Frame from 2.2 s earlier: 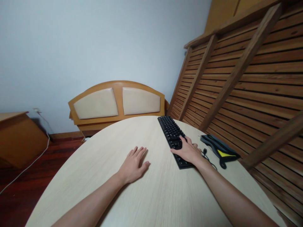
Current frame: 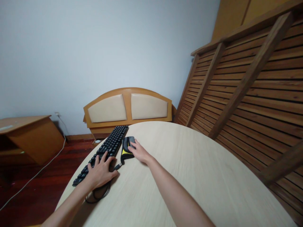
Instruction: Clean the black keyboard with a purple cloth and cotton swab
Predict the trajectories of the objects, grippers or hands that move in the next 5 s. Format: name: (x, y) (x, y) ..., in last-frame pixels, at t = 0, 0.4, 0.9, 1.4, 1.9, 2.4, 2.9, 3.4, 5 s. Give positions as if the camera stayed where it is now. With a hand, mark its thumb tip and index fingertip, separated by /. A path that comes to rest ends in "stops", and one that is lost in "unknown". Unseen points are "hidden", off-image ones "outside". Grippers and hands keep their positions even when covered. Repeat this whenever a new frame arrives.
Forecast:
left hand: (116, 170)/(114, 159) (137, 152)/(135, 145) (153, 158)/(152, 150) (158, 164)/(157, 152) unknown
right hand: (128, 147)/(131, 143) (171, 156)/(168, 151) (181, 157)/(182, 148) (175, 158)/(174, 148) stops

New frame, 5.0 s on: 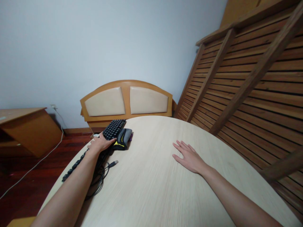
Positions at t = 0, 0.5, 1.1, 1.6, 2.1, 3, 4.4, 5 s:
black wired keyboard: (98, 146) (97, 144) (110, 137) (144, 157) (151, 164) (165, 168) (181, 159) (172, 163)
left hand: (115, 137)/(102, 134) (114, 135)/(98, 130) (127, 130)/(110, 117) (158, 156)/(145, 133) (166, 164)/(152, 144) (161, 159)/(158, 151) (153, 154)/(152, 141) (159, 165)/(158, 146)

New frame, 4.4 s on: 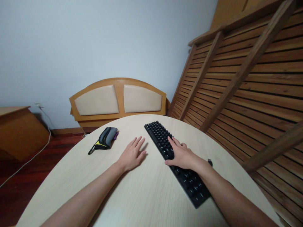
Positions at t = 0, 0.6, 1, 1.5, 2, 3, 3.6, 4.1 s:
black wired keyboard: (172, 155) (164, 159) (159, 153) (158, 149) stops
left hand: (145, 152)/(145, 139) (151, 162)/(151, 143) (152, 164)/(148, 143) (149, 159)/(145, 143) (148, 159)/(146, 144) (148, 164)/(148, 146) (147, 162)/(147, 145) (145, 165)/(147, 146)
right hand: (167, 163)/(169, 136) (178, 181)/(162, 144) (176, 167)/(165, 142) (168, 158)/(166, 142) (168, 152)/(167, 140) (171, 147)/(169, 140) (184, 142)/(185, 137) (173, 158)/(173, 140)

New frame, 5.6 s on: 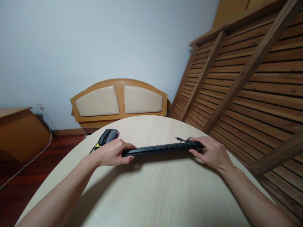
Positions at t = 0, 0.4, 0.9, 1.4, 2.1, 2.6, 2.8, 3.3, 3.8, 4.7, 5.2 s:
black wired keyboard: (161, 149) (160, 149) (159, 156) stops
left hand: (132, 157)/(137, 154) (133, 146)/(134, 145) (133, 145)/(133, 148) (141, 147)/(142, 136) (148, 170)/(148, 150) (148, 172)/(149, 152) (149, 176)/(150, 152) (147, 175)/(150, 152) (142, 177)/(144, 149) (137, 177)/(138, 149) (137, 177)/(137, 149)
right hand: (189, 148)/(191, 141) (194, 141)/(196, 140) (193, 137)/(193, 134) (188, 138)/(189, 137) (185, 140)/(187, 138) (184, 141)/(185, 139) (185, 141)/(185, 139) (185, 141)/(185, 139) (186, 141)/(186, 139) (169, 158)/(166, 140) (165, 165)/(165, 142)

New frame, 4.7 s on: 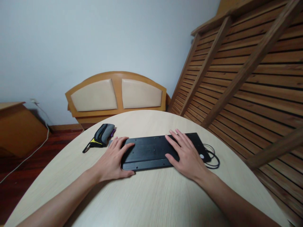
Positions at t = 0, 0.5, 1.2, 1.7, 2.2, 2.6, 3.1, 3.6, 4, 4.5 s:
left hand: (133, 172)/(134, 144) (133, 172)/(134, 145) (133, 172)/(134, 145) (133, 172)/(134, 145) (133, 172)/(134, 145) (134, 172)/(134, 145) (137, 173)/(135, 143) (136, 163)/(132, 136) (131, 153)/(128, 136) (128, 153)/(129, 148)
right hand: (167, 153)/(164, 135) (163, 160)/(163, 137) (165, 159)/(166, 139) (165, 160)/(165, 140) (169, 154)/(169, 137) (174, 147)/(178, 130) (176, 147)/(181, 129) (176, 147)/(183, 131) (175, 149)/(184, 134) (176, 147)/(179, 141)

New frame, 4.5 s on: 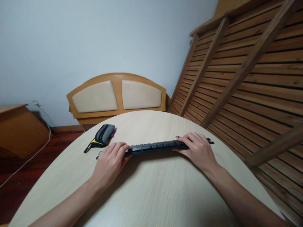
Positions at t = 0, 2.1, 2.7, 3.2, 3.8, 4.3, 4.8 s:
black wired keyboard: (156, 148) (156, 154) (156, 154) (156, 154) (161, 154) (165, 154) (165, 154)
black and yellow cleaning brush: (103, 136) hidden (86, 136) stops
small purple cloth: (114, 132) (114, 132) (114, 132) (114, 132) (116, 138) (119, 144) (120, 144)
right hand: (175, 146)/(178, 140) (175, 164)/(166, 151) (175, 165)/(166, 152) (175, 165)/(166, 152) (183, 163)/(171, 147) (173, 166)/(168, 141) (172, 165)/(168, 141)

